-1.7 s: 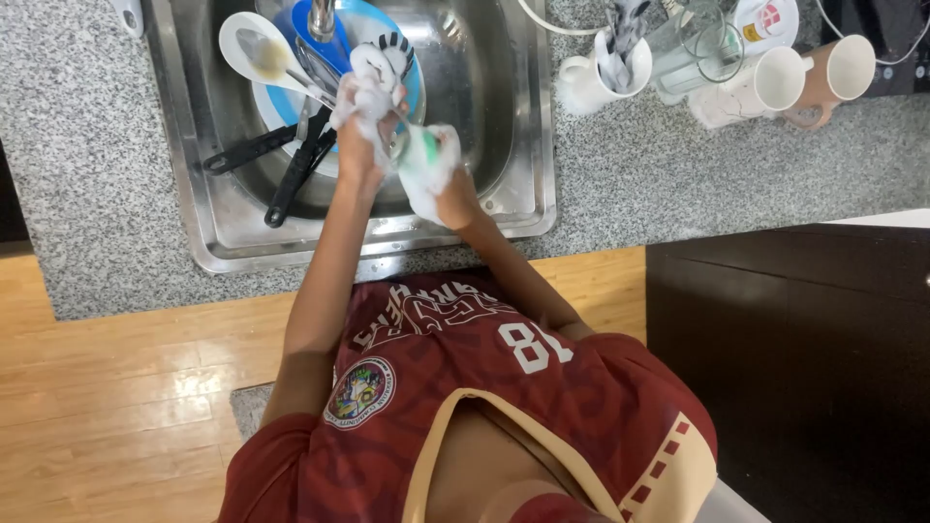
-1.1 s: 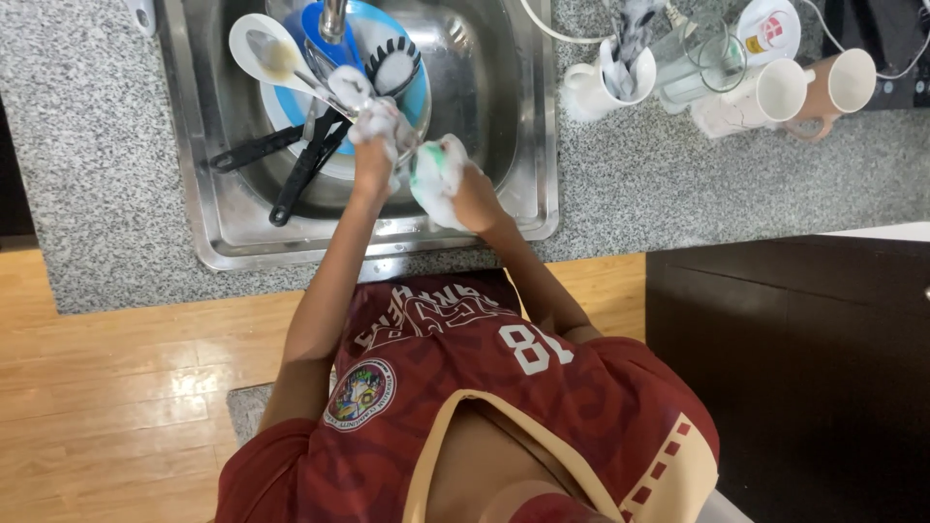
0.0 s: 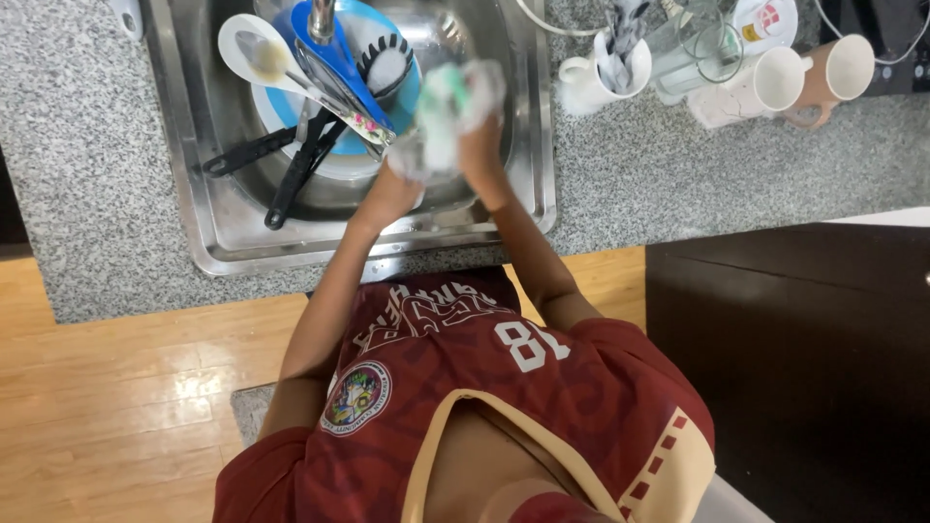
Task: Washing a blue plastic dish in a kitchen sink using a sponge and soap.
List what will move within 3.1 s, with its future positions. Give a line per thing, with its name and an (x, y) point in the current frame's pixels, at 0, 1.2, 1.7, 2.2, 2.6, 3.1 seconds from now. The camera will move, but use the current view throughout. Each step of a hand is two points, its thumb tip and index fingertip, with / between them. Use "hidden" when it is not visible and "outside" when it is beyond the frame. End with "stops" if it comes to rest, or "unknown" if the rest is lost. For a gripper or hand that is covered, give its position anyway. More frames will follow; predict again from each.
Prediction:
green round sponge: (445, 96) (492, 154) (458, 178) (451, 185) (447, 197) (458, 198)
soapy metal utensil: (421, 138) (462, 132) hidden hidden hidden hidden
left hand: (411, 145)/(419, 149) (443, 140)/(440, 146) (543, 73)/(575, 60) (540, 62)/(544, 74) (562, 75)/(567, 81) (571, 81)/(573, 77)
right hand: (446, 84)/(459, 77) (503, 108)/(499, 113) (468, 146)/(442, 161) (447, 219)/(452, 156) (461, 164)/(445, 162) (471, 187)/(440, 171)

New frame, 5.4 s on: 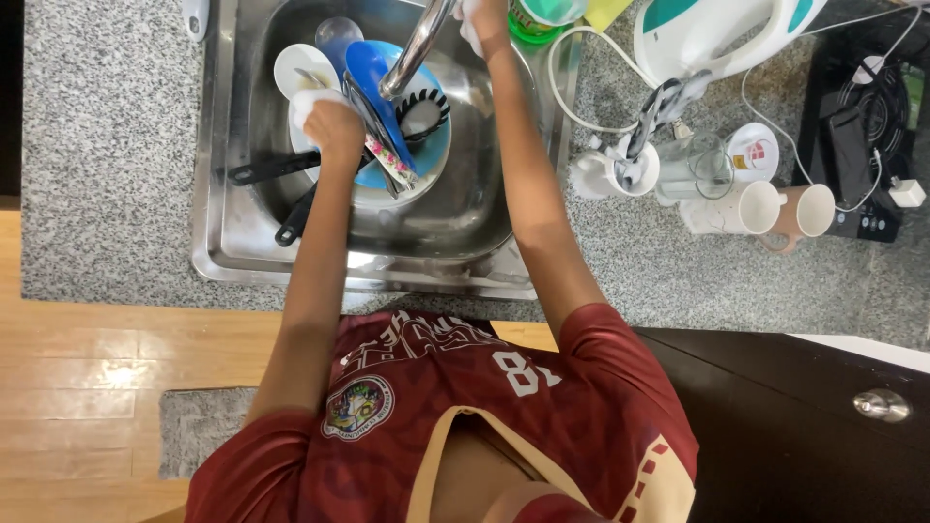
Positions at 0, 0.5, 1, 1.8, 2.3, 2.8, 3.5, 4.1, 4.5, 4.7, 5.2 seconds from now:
metal spoon: hidden (380, 145) (392, 144) (371, 161) (369, 136) (429, 101) (376, 125) (361, 141) (386, 127) hidden hidden
left hand: (340, 115)/(341, 120) (375, 133)/(391, 115) (398, 119)/(404, 108) (382, 161)/(389, 159) (369, 123)/(386, 125) (429, 115)/(438, 113) (379, 127)/(387, 126) (357, 155)/(364, 155) (398, 130)/(409, 106) (408, 112)/(414, 104) (417, 67)/(422, 70)

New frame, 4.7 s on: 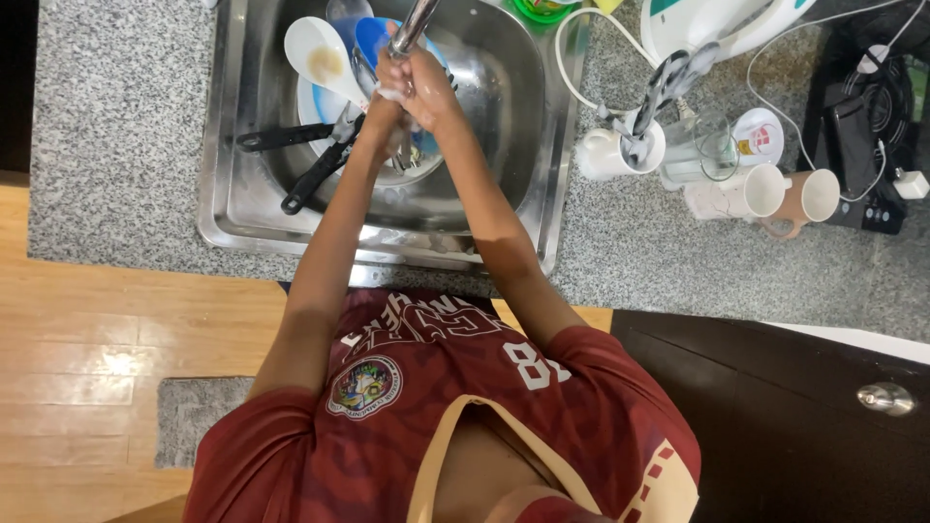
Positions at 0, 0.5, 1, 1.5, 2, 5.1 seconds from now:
metal spoon: hidden hidden hidden (381, 104) (401, 88) (402, 112)
left hand: (406, 97)/(412, 89) (416, 53)/(421, 57) (408, 78)/(405, 90) (381, 110)/(400, 144) (419, 77)/(421, 75) (396, 121)/(409, 121)
right hand: (388, 26)/(390, 68) (390, 15)/(384, 39) (389, 80)/(392, 93) (393, 88)/(390, 76) (437, 82)/(430, 66) unknown

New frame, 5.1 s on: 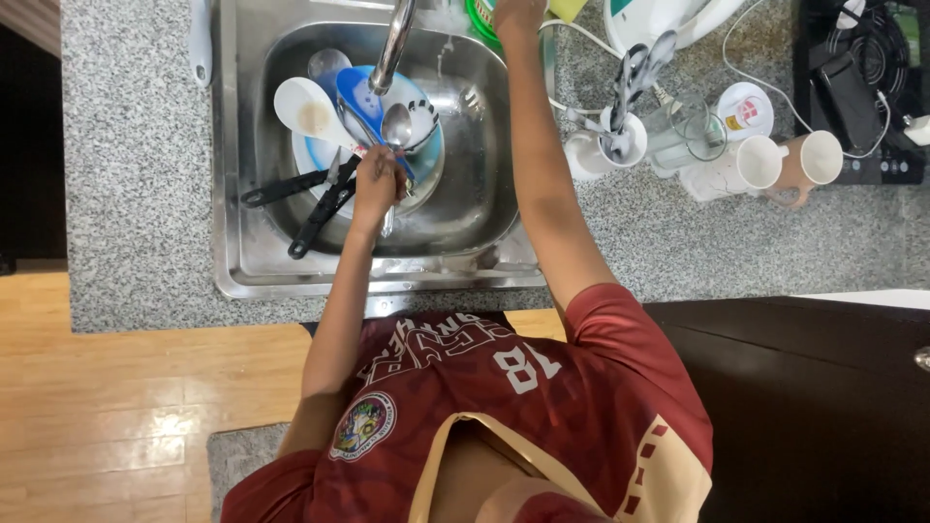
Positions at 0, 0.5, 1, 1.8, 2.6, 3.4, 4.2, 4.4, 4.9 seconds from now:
green round sponge: hidden outside (402, 167) (422, 158) (428, 142) (422, 158) (441, 167) (451, 172) (453, 171)
metal spoon: (394, 148) (388, 152) (400, 154) (399, 189) (405, 176) (419, 194) (439, 210) (438, 209) (435, 198)
left hand: (389, 157)/(401, 155) (388, 167)/(389, 153) (391, 190)/(405, 177) (396, 205)/(408, 209) (406, 207)/(418, 206) (413, 213)/(429, 215) (440, 218)/(446, 243) (437, 227)/(449, 238) (432, 225)/(441, 231)

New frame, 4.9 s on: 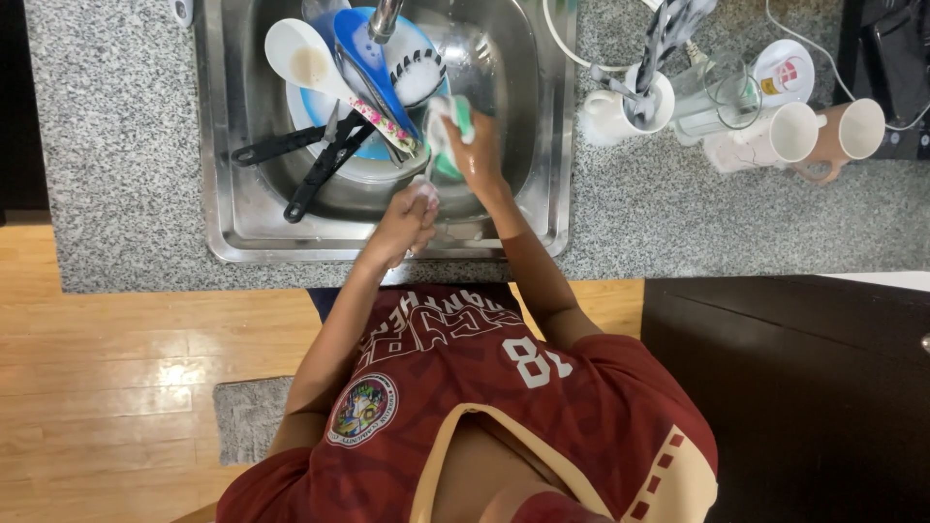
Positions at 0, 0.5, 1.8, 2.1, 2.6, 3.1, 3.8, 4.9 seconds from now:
green round sponge: (452, 135) (412, 156) (432, 163) (410, 155) (401, 163) (416, 167) (404, 200) (416, 211)
metal spoon: (430, 166) (411, 133) (411, 171) (417, 134) (415, 131) (412, 136) (384, 143) (380, 134)
left hand: (427, 196)/(436, 203) (409, 189)/(418, 202) (413, 188)/(425, 197) (417, 183)/(431, 195) (422, 188)/(431, 207) (396, 150)/(392, 147) (381, 137)/(367, 129) (387, 149)/(393, 131)
right hand: (441, 117)/(452, 128) (407, 181)/(410, 150) (417, 163)/(426, 141) (466, 140)/(420, 147) (419, 167)/(408, 159) (427, 152)/(412, 146) (407, 196)/(408, 180) (420, 205)/(412, 196)

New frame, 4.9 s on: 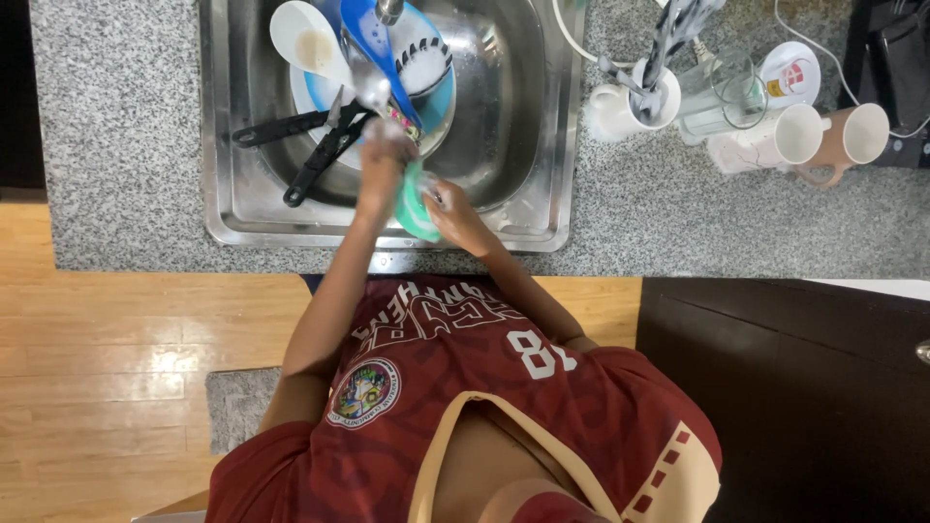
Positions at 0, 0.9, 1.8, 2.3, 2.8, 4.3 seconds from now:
green round sponge: (417, 202) (437, 118) (463, 106) (463, 113) stops
metal spoon: (384, 122) (419, 152) (425, 138) (436, 153) (442, 164) (439, 167)
left hand: (390, 137)/(397, 120) (423, 177)/(429, 171) (413, 170)/(427, 159) (433, 186)/(435, 169) (441, 186)/(448, 174) (441, 183)/(451, 186)
right hand: (421, 195)/(413, 187) (435, 125)/(436, 114) (463, 104)/(473, 89) (446, 140)/(456, 114) (459, 130)/(465, 118) (454, 132)/(466, 116)

